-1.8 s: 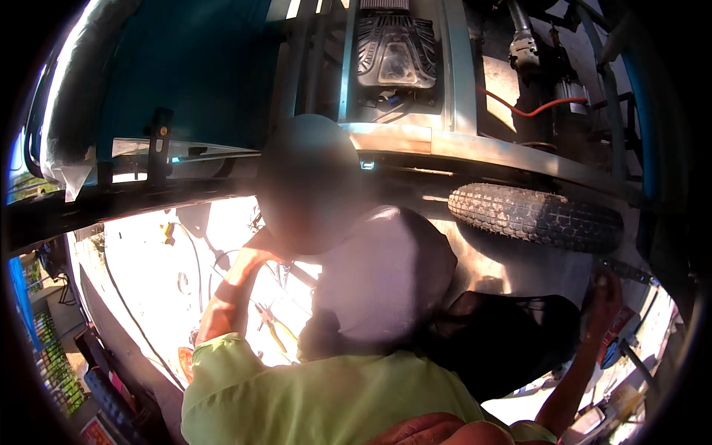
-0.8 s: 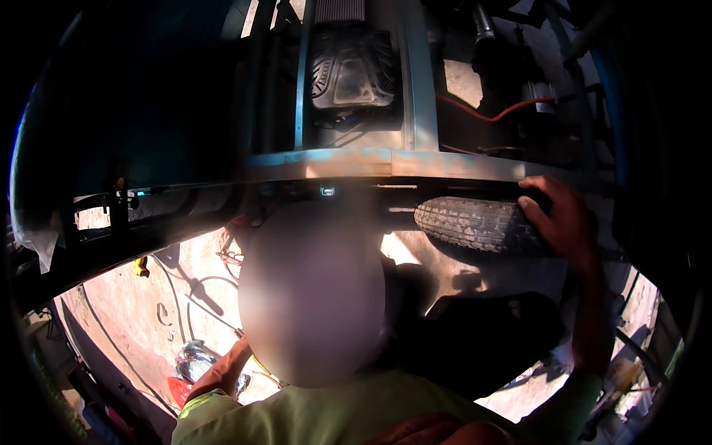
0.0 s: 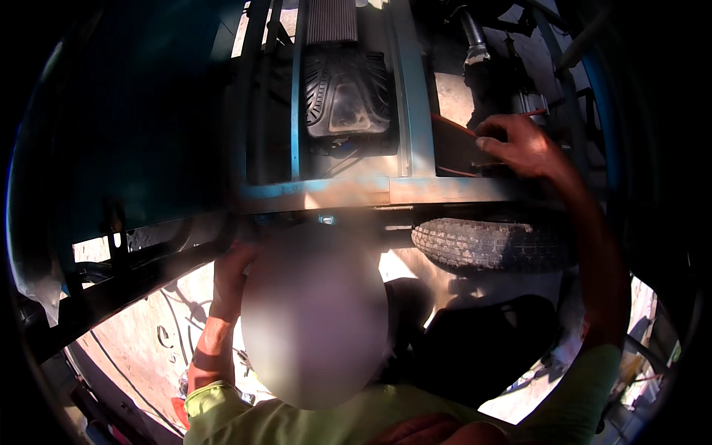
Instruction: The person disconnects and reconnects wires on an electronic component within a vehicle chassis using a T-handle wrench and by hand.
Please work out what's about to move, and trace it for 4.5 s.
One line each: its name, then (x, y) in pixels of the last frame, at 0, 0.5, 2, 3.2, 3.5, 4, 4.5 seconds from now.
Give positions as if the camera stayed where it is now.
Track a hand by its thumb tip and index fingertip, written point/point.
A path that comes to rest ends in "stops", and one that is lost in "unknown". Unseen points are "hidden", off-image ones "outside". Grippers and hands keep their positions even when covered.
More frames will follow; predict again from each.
black electrical cable: (458, 127) hidden hidden (372, 32) (347, 31) (340, 47) (340, 50)
left hand: (266, 260)/(265, 254) (281, 176)/(281, 172) (294, 191)/(289, 178) (297, 188)/(288, 172) (296, 191)/(287, 176) stops
right hand: (482, 144)/(481, 135) (440, 95)/(443, 93) (429, 95)/(428, 94) (417, 19)/(408, 19) (367, 13)/(368, 17) (354, 36)/(356, 37) (358, 41)/(359, 43)

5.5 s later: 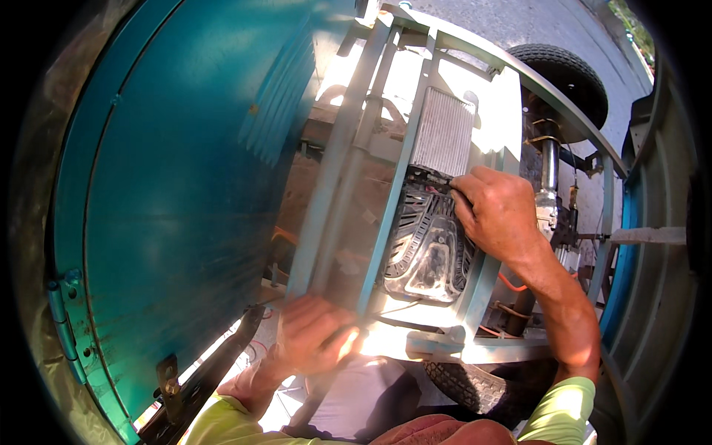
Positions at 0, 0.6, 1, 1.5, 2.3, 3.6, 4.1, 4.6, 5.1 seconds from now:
small metal terminal bolt: hidden hidden hidden hidden hidden hidden hidden (464, 223) (445, 325)
left hand: (349, 329)/(349, 318) (350, 330)/(349, 320) (351, 330)/(349, 320) (350, 330)/(348, 320) (392, 195)/(403, 172) (404, 178)/(405, 164) (402, 177)/(401, 164) (453, 228)/(459, 213) (440, 341)/(452, 323)
right hand: (461, 196)/(461, 187) (460, 191)/(460, 184) (464, 187)/(464, 184) (469, 188)/(469, 185) (464, 190)/(463, 182) (514, 298)/(518, 289) (501, 261)/(502, 240) (476, 268)/(477, 236) (449, 324)/(446, 311)

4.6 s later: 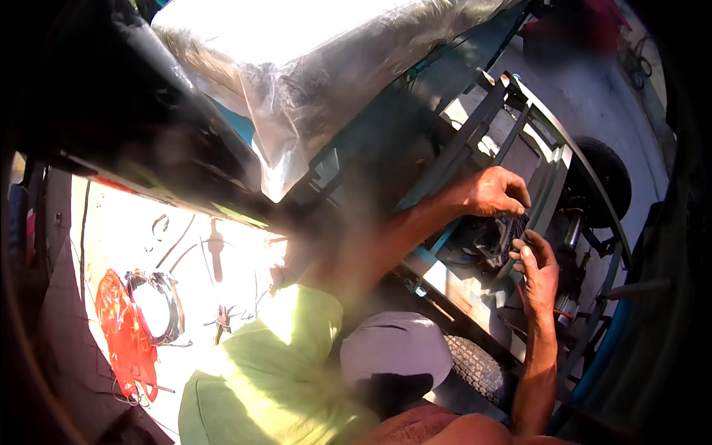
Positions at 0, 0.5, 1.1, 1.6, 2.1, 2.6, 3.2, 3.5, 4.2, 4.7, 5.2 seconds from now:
metal T-handle socket wrench: hidden hidden hidden (276, 317) (276, 317) (276, 317) (265, 303) (255, 303) (268, 290) (374, 256) (403, 289)
small metal terminal bolt: (526, 212) (498, 278) (496, 269) (492, 273) (492, 273) (492, 273) (486, 277) (487, 274) (510, 264) (512, 284) (497, 291)
left hand: (520, 212)/(524, 207) (495, 284)/(505, 274) (277, 271)/(280, 265) (233, 305)/(225, 306) (219, 297)/(212, 303) (218, 298)/(211, 302) (287, 340)/(288, 326) (260, 330)/(252, 327) (220, 272)/(215, 272) (266, 248)/(266, 251) (254, 252)/(265, 265)
right hand: (524, 247)/(526, 234) (500, 279)/(496, 275) (496, 275)/(496, 269) (493, 278)/(494, 273) (493, 278)/(493, 272) (493, 277)/(494, 270) (489, 281)/(489, 271) (488, 280)/(488, 270) (514, 267)/(509, 260) (516, 289)/(512, 277) (499, 297)/(499, 285)

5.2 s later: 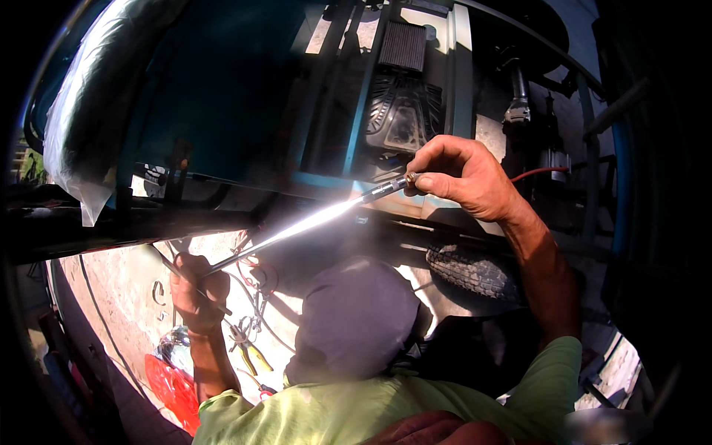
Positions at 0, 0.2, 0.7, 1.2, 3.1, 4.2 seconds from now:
metal T-handle socket wrench: (298, 229) (300, 229) (328, 235) (362, 69) outside outside
small metal terminal bolt: (412, 178) (410, 182) (436, 175) (474, 89) hidden hidden
left hand: (181, 267)/(199, 272) (187, 270)/(206, 276) (230, 285)/(239, 276) (272, 25)/(276, 31) outside outside
right hand: (416, 182)/(413, 170) (415, 188)/(411, 174) (441, 179)/(434, 168) (482, 98)/(478, 88) unknown

